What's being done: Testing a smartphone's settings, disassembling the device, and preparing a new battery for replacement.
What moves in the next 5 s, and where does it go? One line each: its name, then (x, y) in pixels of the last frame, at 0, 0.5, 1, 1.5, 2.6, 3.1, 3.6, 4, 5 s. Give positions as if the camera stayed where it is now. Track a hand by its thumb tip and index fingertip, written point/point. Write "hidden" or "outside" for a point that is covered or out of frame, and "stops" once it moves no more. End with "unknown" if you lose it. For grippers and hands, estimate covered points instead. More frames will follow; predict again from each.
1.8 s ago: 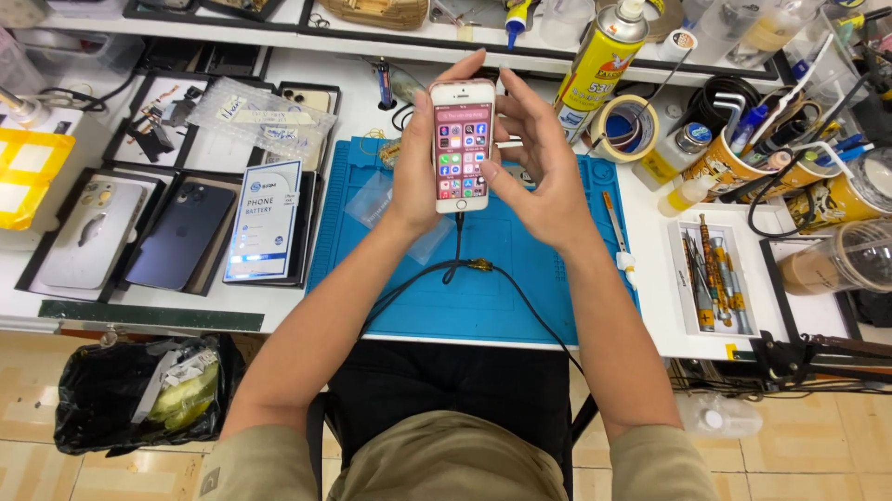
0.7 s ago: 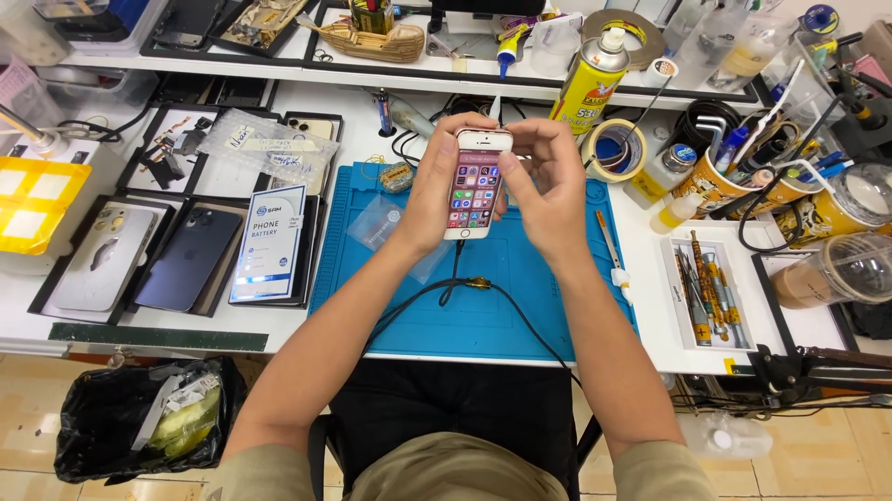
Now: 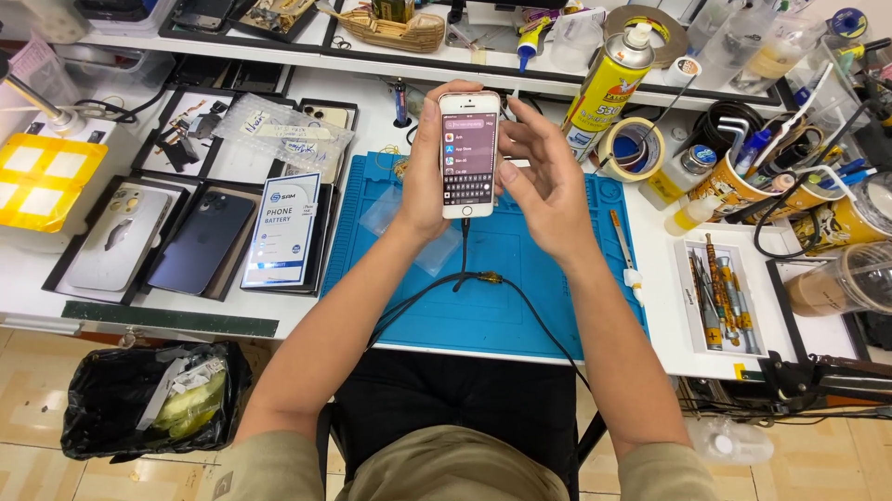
right hand: (506, 164)/(516, 105) (471, 187)/(505, 106) (460, 187)/(506, 111) (484, 181)/(501, 106) (475, 185)/(504, 102) (479, 176)/(503, 104) (482, 184)/(503, 105) (480, 175)/(511, 103) (540, 147)/(486, 178)

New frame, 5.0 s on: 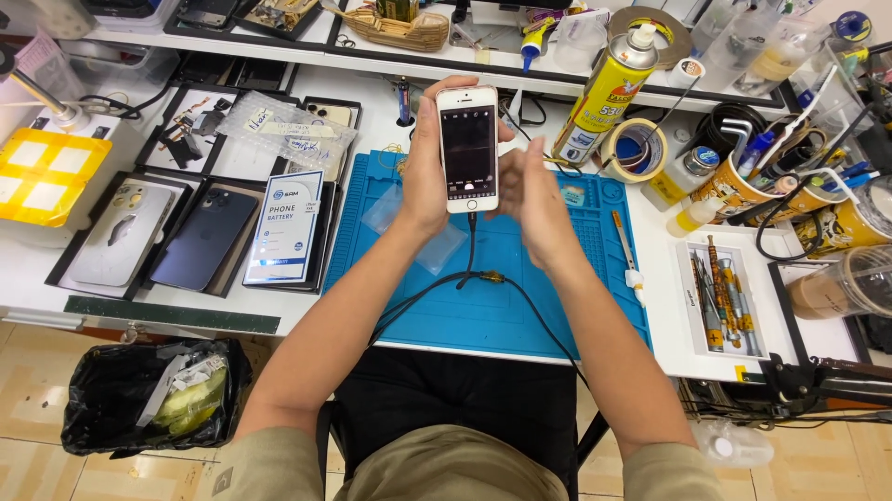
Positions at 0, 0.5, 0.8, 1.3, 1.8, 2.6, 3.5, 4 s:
white iPhone: (468, 149) (466, 138) (473, 150) (593, 71) (840, 13) outside hidden hidden
black multi-head charging cable: (489, 276) (490, 275) (490, 277) (535, 262) (654, 241) (627, 254) (486, 306) (446, 333)
left hand: (425, 104)/(474, 88) (423, 90)/(471, 73) (435, 94)/(487, 83) (434, 88)/(465, 67) (454, 92)/(478, 76) (493, 35)/(529, 60) (463, 112)/(479, 99) (458, 102)/(474, 96)
right hand: (541, 145)/(487, 176) (506, 159)/(452, 154) (509, 163)/(448, 162) (637, 106)/(533, 108) (890, 66)/(724, 15) (728, 40)/(601, 40) (514, 334)/(503, 291) (476, 322)/(477, 292)

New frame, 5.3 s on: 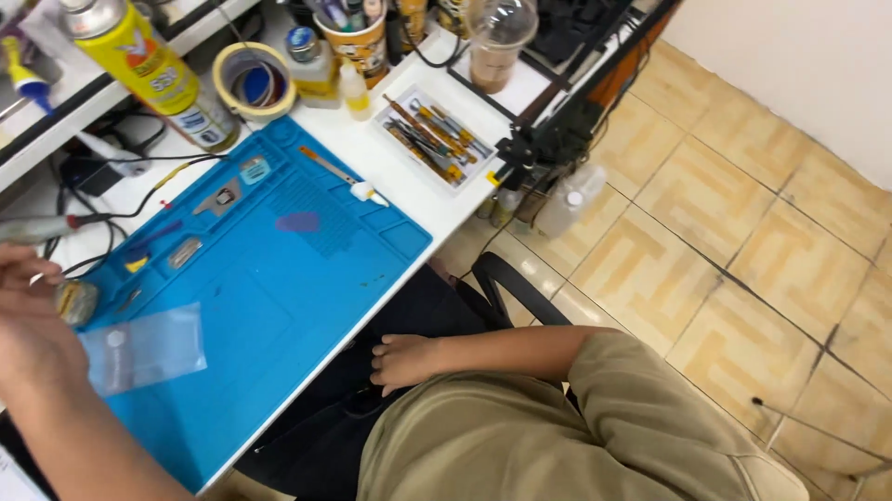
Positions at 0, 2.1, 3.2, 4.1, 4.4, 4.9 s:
clear SAM Battery sleeve: (144, 348) (144, 348) (144, 348) (37, 352) (50, 363) outside
left hand: outside/(29, 251) (49, 268)/(89, 255) outside outside outside outside
right hand: (381, 394)/(382, 378) (635, 138)/(642, 162) (556, 187)/(548, 176) (72, 355)/(45, 347) (62, 369)/(65, 362) outside/(10, 478)

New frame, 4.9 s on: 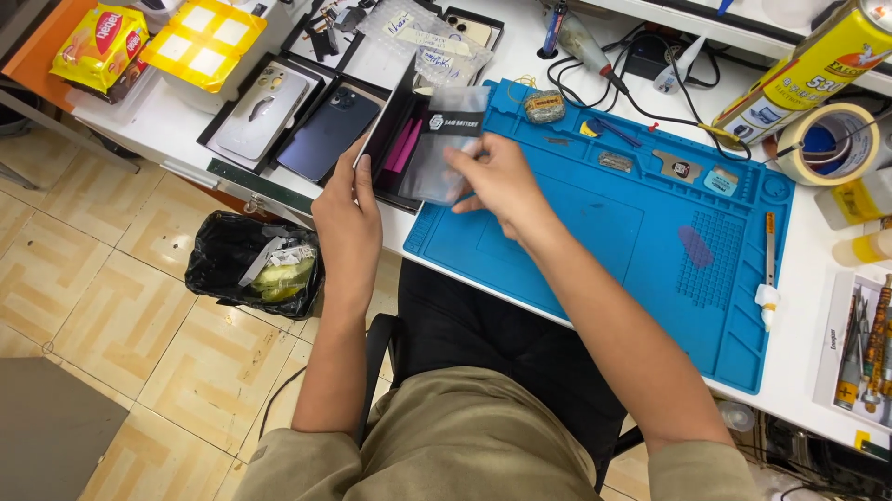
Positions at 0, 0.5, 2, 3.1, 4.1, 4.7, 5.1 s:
clear SAM Battery sleeve: (447, 145) (444, 157) (455, 162) (501, 176) stops
phone battery box: (397, 139) (403, 147) (406, 150) (395, 161) (413, 159) (418, 169) (418, 169)
labelled bubble wrap pouch: (425, 42) (425, 42) (425, 42) (425, 42) (485, 5) (574, 240) (584, 261)
left hand: (363, 153)/(369, 135) (352, 166)/(355, 146) (416, 187)/(400, 179) (397, 190)/(363, 160) (412, 233)/(409, 204) (391, 234)/(386, 226) (404, 74)/(368, 35)
right hand: (447, 150)/(455, 160) (454, 152)/(476, 137) (477, 160)/(484, 143) (508, 85)/(520, 96) outside (644, 235)/(630, 215) (635, 225)/(651, 196)

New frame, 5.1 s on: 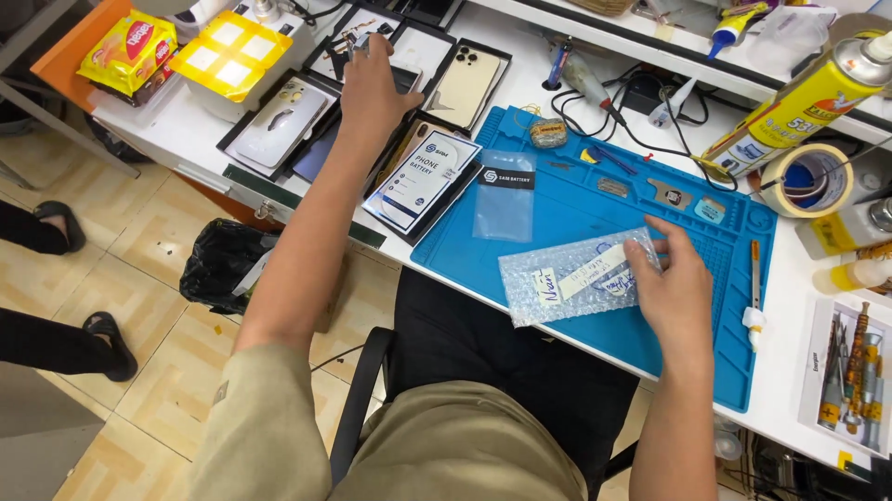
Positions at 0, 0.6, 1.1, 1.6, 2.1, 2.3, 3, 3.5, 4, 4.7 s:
white iPhone: (403, 81) (408, 78) (508, 90) (676, 295) (706, 298) (716, 305) (680, 303) (689, 309) (772, 328) (744, 314)
labelled bubble wrap pouch: (581, 276) (573, 265) (573, 265) (573, 265) (573, 265) (573, 265) (573, 265) (573, 265) (602, 271) (588, 291)
left hand: (418, 96)/(388, 60) (416, 104)/(390, 61) (493, 123)/(477, 68) (639, 329)/(666, 259) (664, 334)/(663, 243) (670, 343)/(668, 249) (659, 343)/(657, 260) (658, 348)/(674, 270) (608, 305)/(631, 231) (558, 323)/(630, 336)
right hand: (630, 243)/(645, 217) (639, 246)/(647, 223) (648, 243)/(648, 207) (671, 299)/(679, 266) (714, 305)/(698, 258) (719, 307)/(707, 260) (700, 310)/(704, 285) (687, 313)/(700, 281) (806, 345)/(821, 321) (776, 327)/(786, 303)

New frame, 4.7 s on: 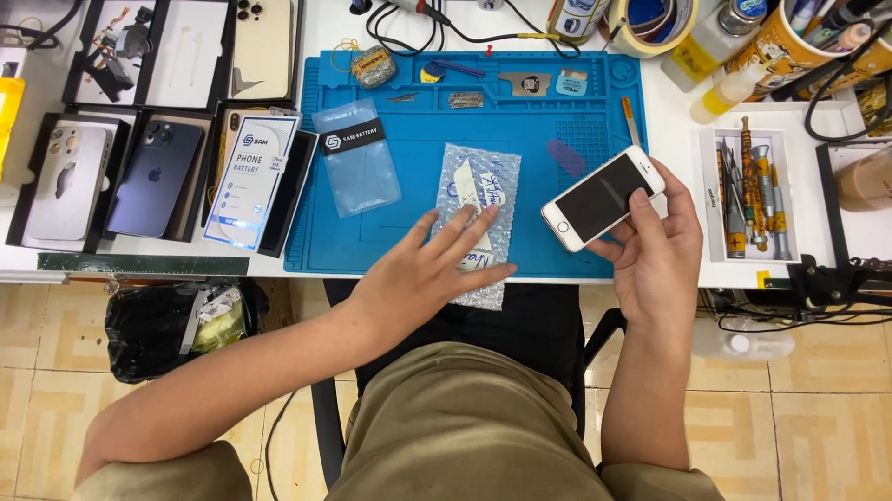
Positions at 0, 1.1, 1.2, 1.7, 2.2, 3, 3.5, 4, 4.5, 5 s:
white iPhone: (602, 198) (561, 172) (550, 167) (503, 151) (488, 153) (486, 154) (503, 145) (499, 148) (498, 148) (482, 153)
labelled bubble wrap pouch: (474, 223) (445, 247) stops
left hand: (446, 275)/(510, 263) (392, 113)/(395, 69) (385, 74)/(396, 42) (505, 214)/(481, 126) (456, 185)/(482, 99) (453, 184)/(475, 112) (466, 184)/(489, 112) (477, 184)/(489, 124) (463, 184)/(481, 125) (387, 84)/(388, 43)
right hand: (641, 195)/(648, 162) (591, 160)/(598, 135) (580, 151)/(574, 129) (524, 127)/(526, 110) (468, 132)/(466, 135) (525, 177)/(506, 130) (525, 158)/(509, 104) (514, 154)/(501, 101) (529, 171)/(504, 101) (524, 175)/(501, 118)

